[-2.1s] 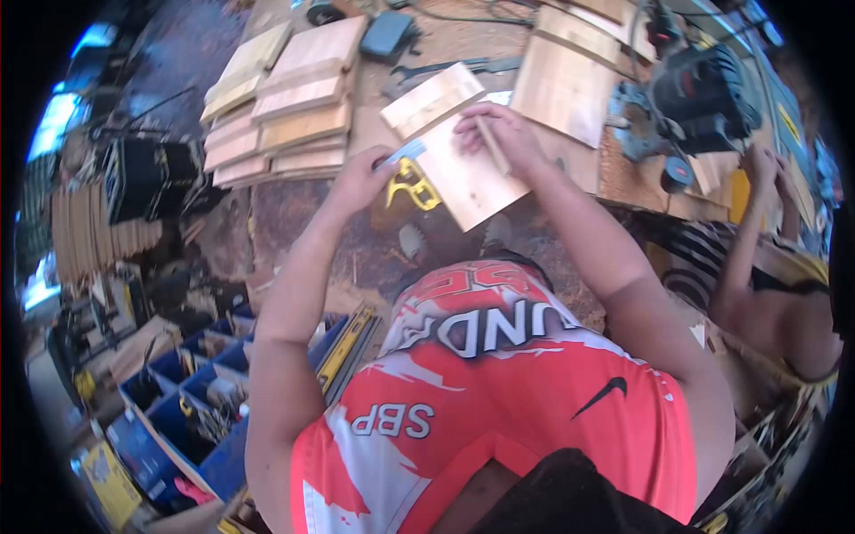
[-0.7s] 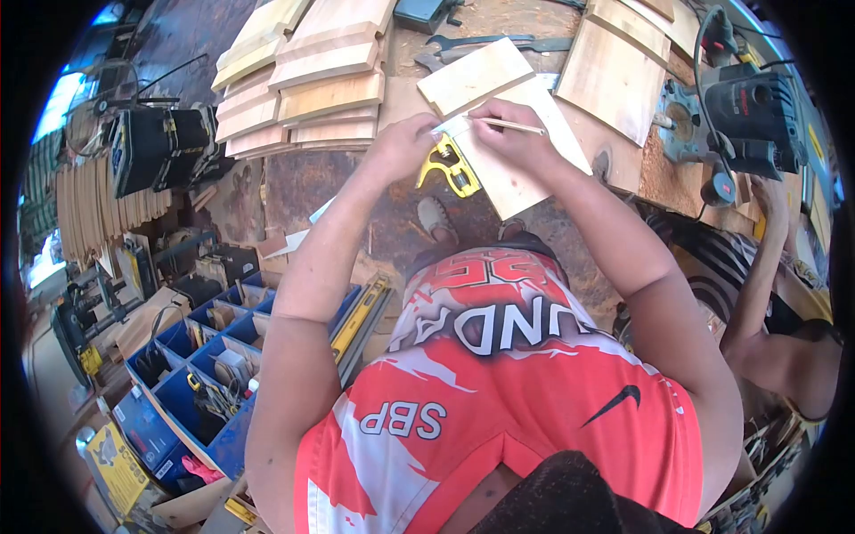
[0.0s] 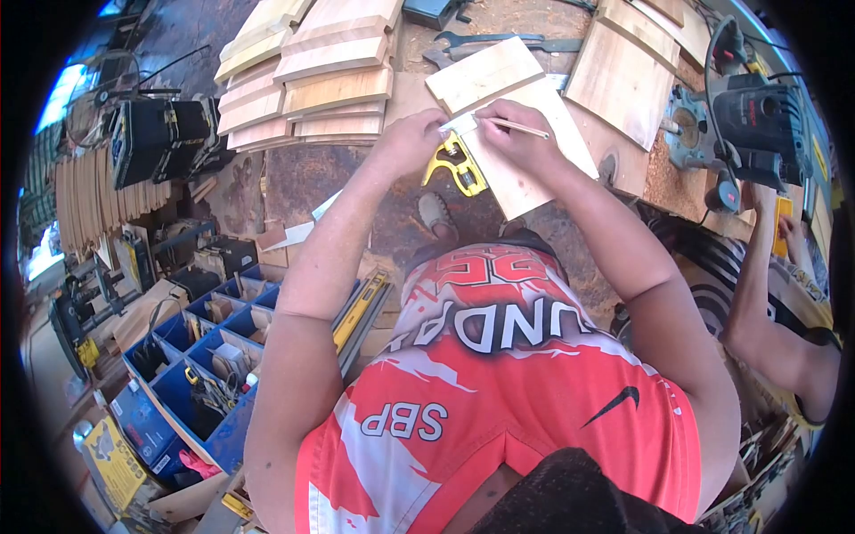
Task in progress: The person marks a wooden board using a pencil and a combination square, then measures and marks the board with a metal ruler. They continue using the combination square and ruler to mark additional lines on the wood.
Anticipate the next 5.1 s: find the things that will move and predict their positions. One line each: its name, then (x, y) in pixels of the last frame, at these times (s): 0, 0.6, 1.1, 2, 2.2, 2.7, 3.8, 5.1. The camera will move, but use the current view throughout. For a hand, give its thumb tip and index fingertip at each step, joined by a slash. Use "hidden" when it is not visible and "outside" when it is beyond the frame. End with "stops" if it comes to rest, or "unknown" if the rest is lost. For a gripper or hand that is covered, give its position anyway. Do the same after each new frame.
grooved wooden board: (518, 131) (518, 133) (516, 133) (491, 88) (488, 91) (495, 91) (493, 94) (499, 87)
yellow combination square with steel ruler: (450, 155) (451, 154) (451, 155) (458, 179) (461, 183) (461, 184) (470, 209) (490, 219)
wooden pencil: (516, 127) (517, 130) (518, 133) (541, 152) (543, 153) (546, 161) (595, 178) (539, 254)
left hand: (443, 128)/(442, 121) (442, 129)/(444, 124) (443, 128)/(442, 122) (454, 155)/(454, 147) (458, 161)/(458, 151) (456, 160)/(455, 149) (473, 181)/(467, 167) (471, 134)/(441, 76)
right hand: (483, 121)/(481, 114) (486, 124)/(483, 116) (484, 124)/(484, 117) (518, 160)/(509, 113) (518, 160)/(507, 111) (511, 149)/(497, 139) (545, 144)/(539, 145) (505, 226)/(493, 216)

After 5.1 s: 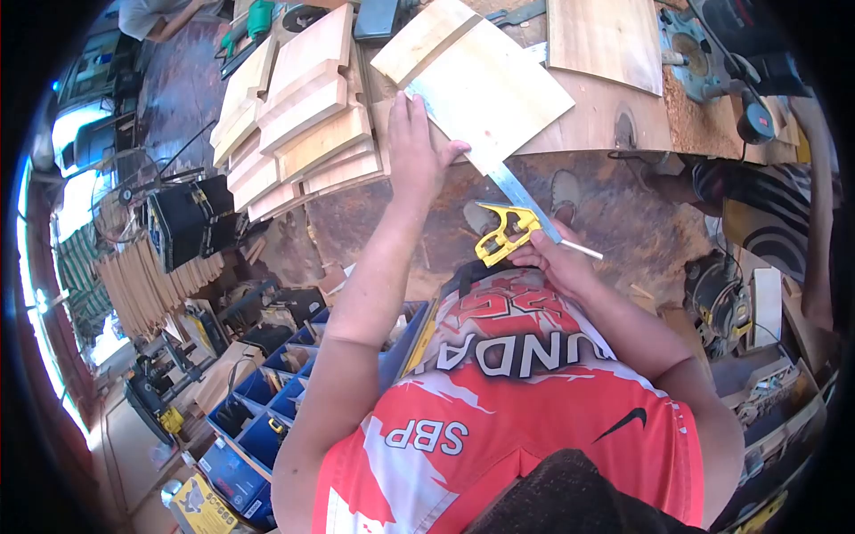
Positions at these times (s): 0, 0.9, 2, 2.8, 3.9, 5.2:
wooden pencil: (577, 247) (577, 247) (575, 252) (572, 255) (574, 252) (516, 103)
right hand: (533, 227)/(519, 218) (531, 227)/(519, 222) (527, 231)/(516, 223) (525, 233)/(515, 228) (528, 229)/(515, 225) (476, 91)/(470, 84)

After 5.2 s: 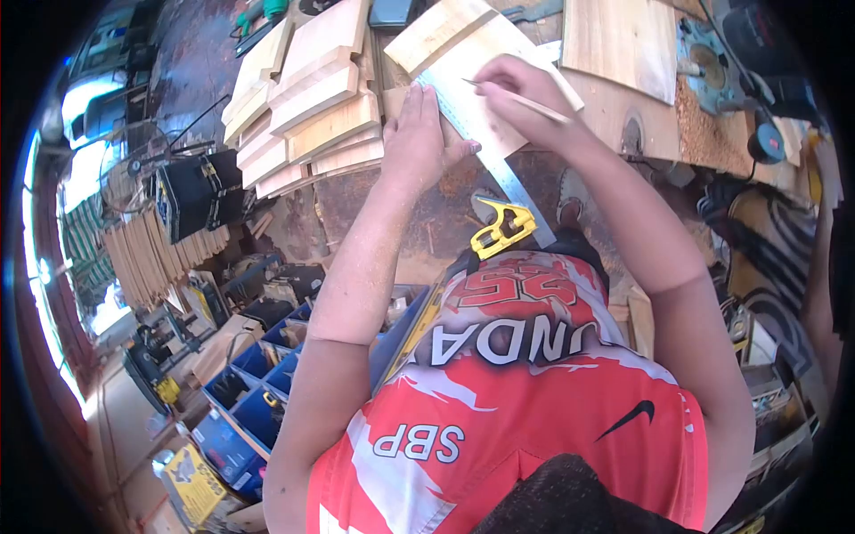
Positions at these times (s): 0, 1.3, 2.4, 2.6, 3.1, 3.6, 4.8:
grooved wooden board: (474, 73) (482, 77) (484, 70) (482, 70) (492, 81) (518, 117) (551, 144)
yellow combination square with steel ruler: (508, 223) (510, 222) (511, 216) (515, 214) (553, 230) (646, 232) (444, 167)
wooden pencil: (524, 101) (586, 210) hidden hidden (590, 232) (689, 246) (528, 133)
left hand: (472, 144)/(425, 82) (471, 139)/(423, 83) (475, 135)/(425, 82) (476, 139)/(426, 84) (467, 89)/(431, 52) (480, 78)/(464, 55) (419, 185)/(405, 180)
right hand: (485, 87)/(480, 80) (544, 200)/(548, 198) (532, 179)/(534, 183) (556, 208)/(554, 214) (557, 217)/(578, 203) (656, 210)/(678, 206) (503, 136)/(491, 110)

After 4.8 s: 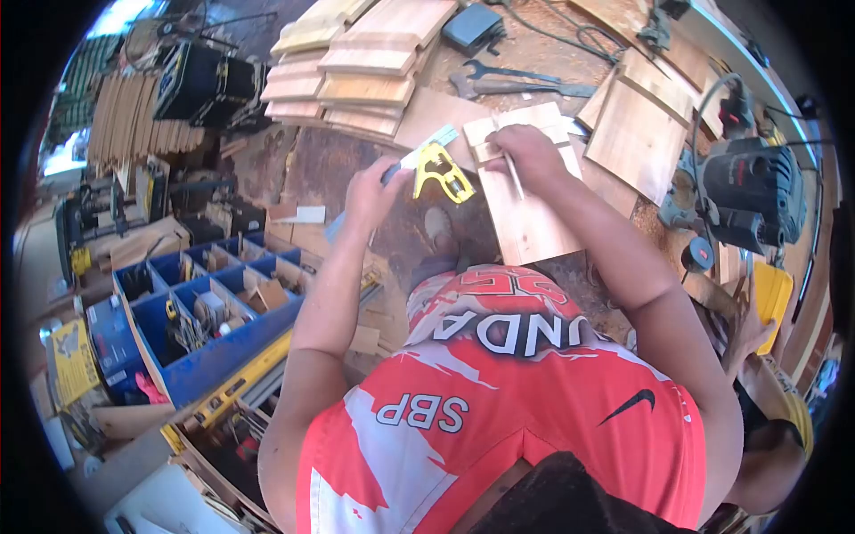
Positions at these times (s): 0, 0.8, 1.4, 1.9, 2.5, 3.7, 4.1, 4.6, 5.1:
yellow combination square with steel ruler: (434, 166) (466, 168) (466, 168) (463, 165) (463, 166) (468, 174) (467, 174) (468, 175) (456, 162)
wooden pencil: (512, 171) (518, 124) (531, 118) (528, 119) (523, 121) (525, 111) (519, 113) (519, 113) (538, 109)
left hand: (409, 169)/(399, 160) (442, 160)/(435, 153) (445, 153)/(467, 137) (445, 151)/(469, 134) (449, 149)/(468, 138) (451, 156)/(471, 140) (445, 158)/(470, 143) (448, 157)/(470, 144) (436, 156)/(449, 148)
right hand: (492, 164)/(493, 142) (491, 118)/(492, 126) (499, 123)/(502, 124) (498, 123)/(500, 121) (495, 123)/(498, 122) (494, 120)/(509, 128) (490, 125)/(505, 131) (491, 126)/(503, 130) (508, 98)/(505, 103)

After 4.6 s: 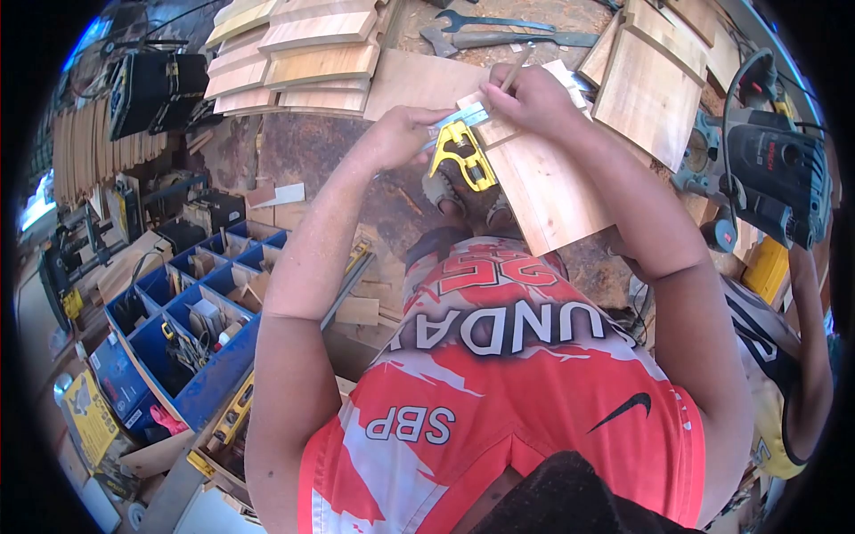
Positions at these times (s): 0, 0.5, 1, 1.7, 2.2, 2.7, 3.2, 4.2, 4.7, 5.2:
grooved wooden board: (534, 167) (537, 167) (550, 178) (561, 184) (563, 190) (559, 179) stops
yellow combination square with steel ruler: (457, 147) (442, 134) (437, 15) outside outside (524, 1) (530, 23) (520, 28) stops
wooden pencil: (514, 71) (539, 66) (593, 99) (556, 131) (577, 151) (559, 91) (563, 75) (600, 106) (591, 94) (588, 96)
left hand: (431, 129)/(455, 110) (417, 131)/(431, 118) outside (489, 50)/(488, 39) (530, 33)/(526, 30) (532, 33)/(527, 29) (528, 66)/(532, 44) (522, 80)/(520, 55) stops
right hand: (481, 89)/(495, 91) (501, 54)/(496, 60) (545, 57)/(525, 60) (532, 137)/(543, 103) (554, 150)/(572, 127) (540, 70)/(558, 70) (530, 75)/(549, 70) (568, 77)/(554, 83) (556, 75)/(554, 92) (551, 76)/(556, 94)

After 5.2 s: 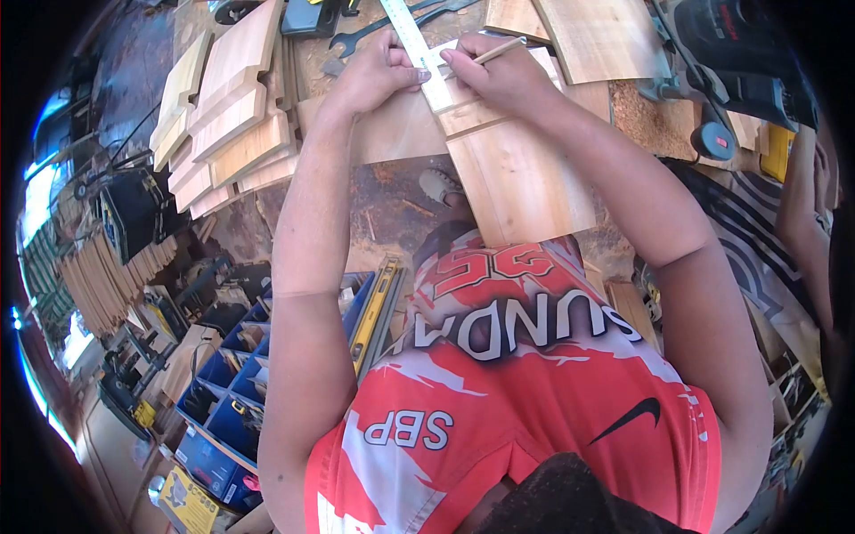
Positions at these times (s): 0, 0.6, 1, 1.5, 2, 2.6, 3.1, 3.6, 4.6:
yellow combination square with steel ruler: (403, 24) (404, 26) (404, 27) (405, 25) (402, 24) outside (304, 33) (378, 54) (663, 120)
wooden pencil: (496, 52) (493, 54) (487, 55) (484, 51) (488, 48) (497, 57) (464, 70) (452, 173) (638, 249)
left hand: (424, 68)/(419, 45) (427, 71)/(416, 48) (427, 72)/(412, 56) (429, 72)/(411, 59) (428, 72)/(412, 59) (396, 82)/(389, 60) (421, 191)/(408, 149) (215, 525)/(234, 533) (477, 121)/(466, 80)
right hand: (444, 54)/(464, 67) (440, 57)/(460, 67) (441, 67)/(454, 76) (436, 65)/(452, 74) (435, 59)/(452, 66) (451, 40)/(451, 43) (398, 61)/(397, 53) (394, 132)/(394, 139) (612, 197)/(604, 197)

